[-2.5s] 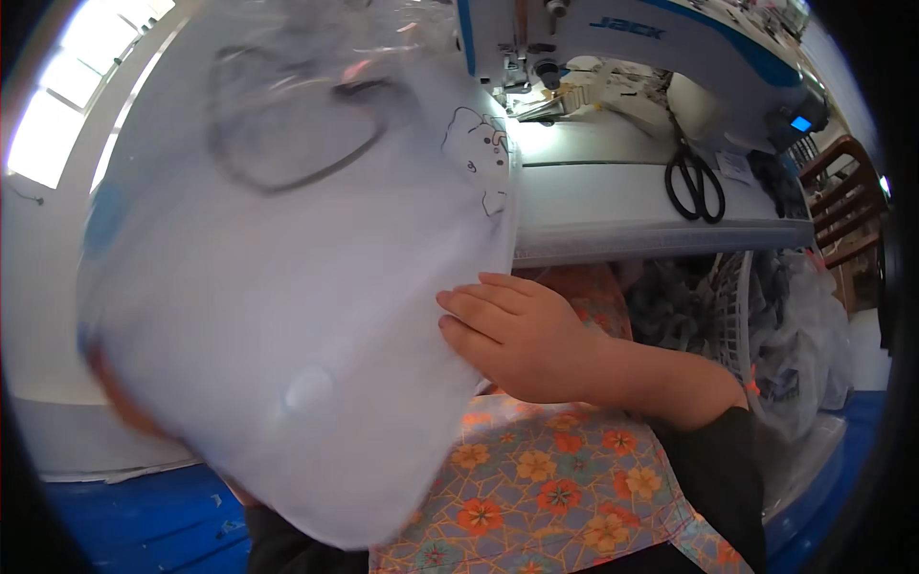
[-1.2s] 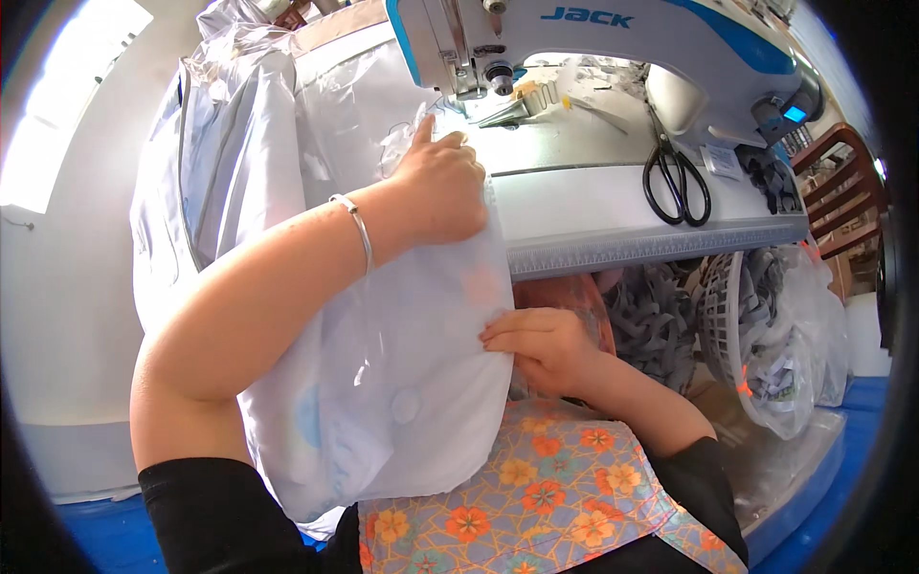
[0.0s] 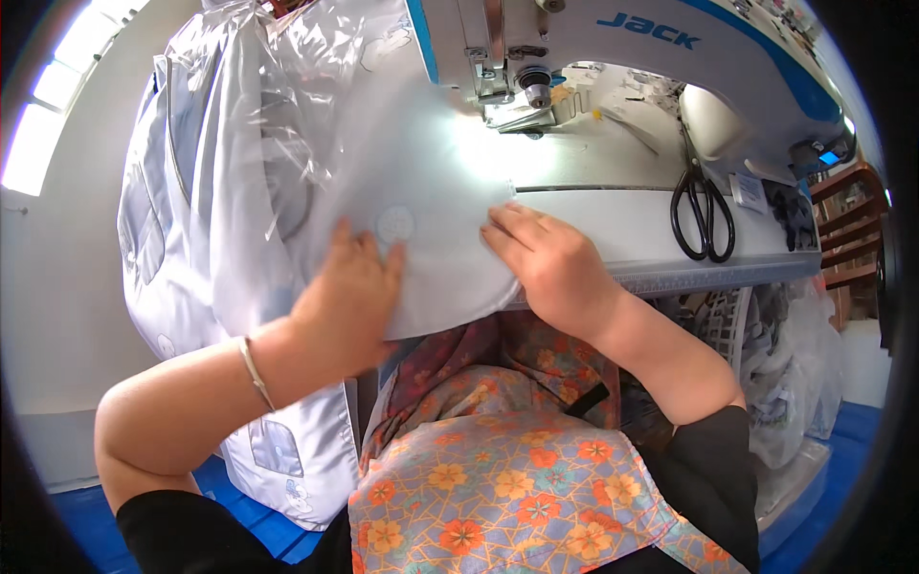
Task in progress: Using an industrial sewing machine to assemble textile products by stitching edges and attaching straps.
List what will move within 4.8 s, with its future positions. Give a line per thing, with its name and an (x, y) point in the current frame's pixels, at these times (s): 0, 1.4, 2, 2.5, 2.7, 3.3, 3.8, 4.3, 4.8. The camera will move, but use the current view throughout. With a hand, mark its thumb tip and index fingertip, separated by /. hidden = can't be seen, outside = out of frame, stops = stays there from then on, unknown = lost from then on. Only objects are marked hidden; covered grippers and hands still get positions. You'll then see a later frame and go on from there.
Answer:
large lavender fabric bag body with clear plastic panels: (316, 187) (311, 187) (284, 174) (268, 243) (273, 258) (296, 233) (316, 193) (330, 183) (312, 244)
short grey strap with black buckle: hidden hidden hidden hidden hidden hidden hidden (786, 216) (591, 251)
left hand: (393, 356)/(400, 271) (412, 307)/(420, 278) (352, 250)/(368, 214) (375, 418)/(367, 404) (418, 298)/(419, 258) (462, 268)/(482, 222) (470, 213)/(482, 179) (464, 213)/(478, 180) (580, 241)/(591, 244)
right hand: (514, 257)/(491, 230) (493, 197)/(480, 163) (507, 170)/(494, 158) (433, 413)/(407, 397) (479, 424)/(455, 406) (493, 331)/(479, 311) (604, 259)/(590, 238) (785, 215)/(791, 221) (602, 281)/(608, 276)

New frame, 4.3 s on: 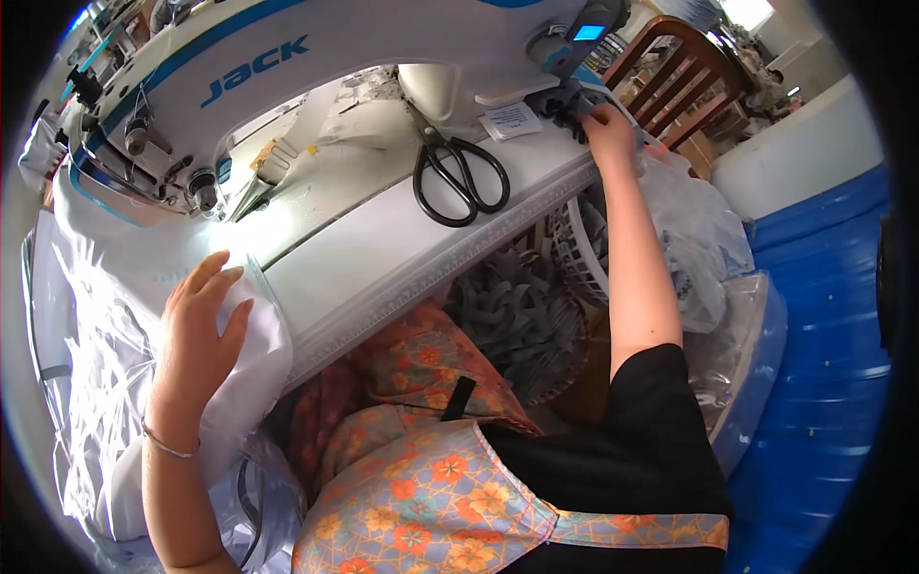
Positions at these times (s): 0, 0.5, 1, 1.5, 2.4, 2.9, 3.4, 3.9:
large lavender fabric bag body with clear plastic panels: (136, 344) (139, 408) (139, 408) (139, 408) (133, 389) (142, 386) (132, 368) (156, 397)
short grey strap with black buckle: (582, 115) (324, 297) (304, 327) (298, 314) (223, 260) (196, 238) (200, 230) (204, 214)
left hand: (240, 310)/(237, 275) (304, 298)/(328, 287) (275, 302)/(302, 277) (275, 299)/(316, 306) (224, 257)/(230, 240) (238, 261)/(238, 237) (244, 258)/(243, 245) unknown
right hand: (580, 115)/(591, 116) (342, 322)/(338, 318) (330, 317)/(320, 312) (300, 284)/(302, 279) (249, 218)/(265, 214) (265, 228)/(246, 223) (265, 174)/(271, 163) (316, 417)/(294, 395)

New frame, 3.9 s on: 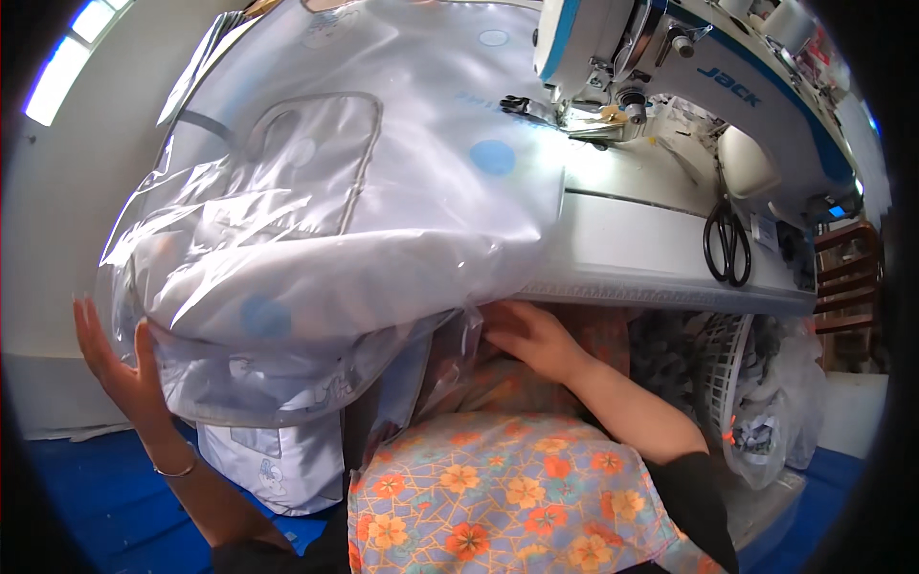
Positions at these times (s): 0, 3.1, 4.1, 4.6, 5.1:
large lavender fabric bag body with clear plastic panels: (330, 208) (341, 206) (370, 150) (380, 158) (385, 150)
right hand: (490, 338)/(479, 306) (537, 277)/(524, 248) (563, 198)/(550, 165) (572, 189)/(554, 167) (579, 183)/(563, 159)

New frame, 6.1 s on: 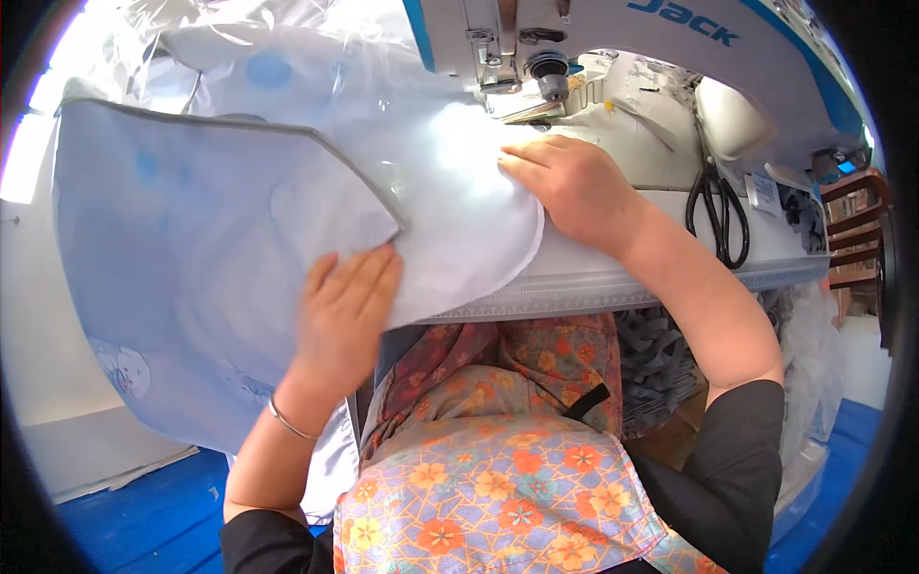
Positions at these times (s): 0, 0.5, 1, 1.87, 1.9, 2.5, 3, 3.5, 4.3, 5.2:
large lavender fabric bag body with clear plastic panels: (287, 187) (247, 167) (245, 214) (276, 277) (276, 277) (274, 287) (298, 243) (279, 223) (232, 333) (234, 137)
lavender flap panel with grey trim and cartoon print: hidden hidden hidden hidden hidden hidden hidden hidden (682, 342) (316, 310)
left hand: (374, 303)/(393, 257) (327, 225)/(364, 188) (408, 297)/(436, 240) (351, 145)/(345, 132) (347, 141)/(343, 124) (494, 210)/(490, 175) (456, 163)/(473, 131) (433, 142)/(446, 113) (540, 345)/(554, 273) (473, 204)/(470, 148)
right hand: (529, 181)/(504, 161) (513, 185)/(485, 164) (509, 180)/(486, 148) (381, 388)/(353, 372) (371, 405)/(343, 392) (468, 434)/(441, 418) (675, 420)/(673, 419) (606, 419)/(606, 414) (467, 539)/(492, 473) (477, 316)/(463, 305)

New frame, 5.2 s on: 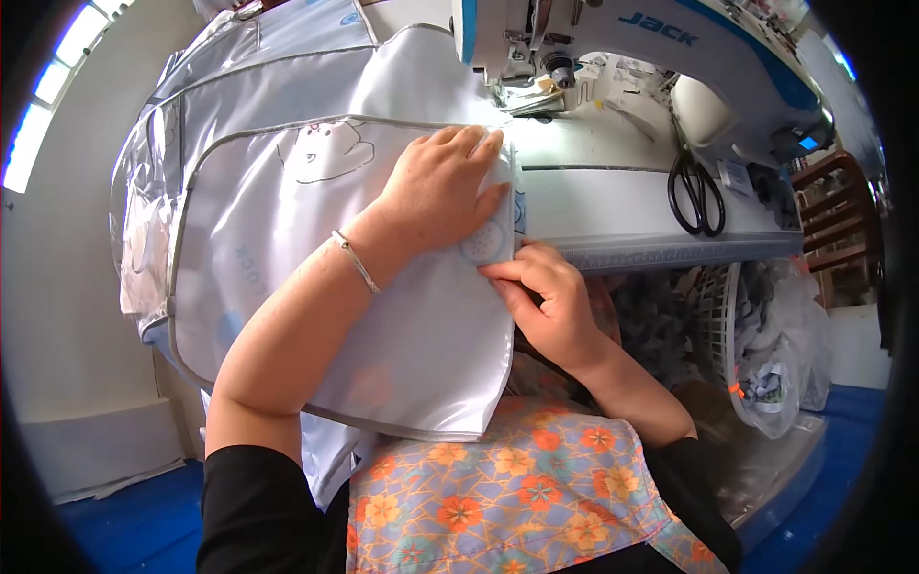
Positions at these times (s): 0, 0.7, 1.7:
right hand: (500, 282)/(490, 269) (500, 321)/(478, 301) (529, 137)/(516, 123)

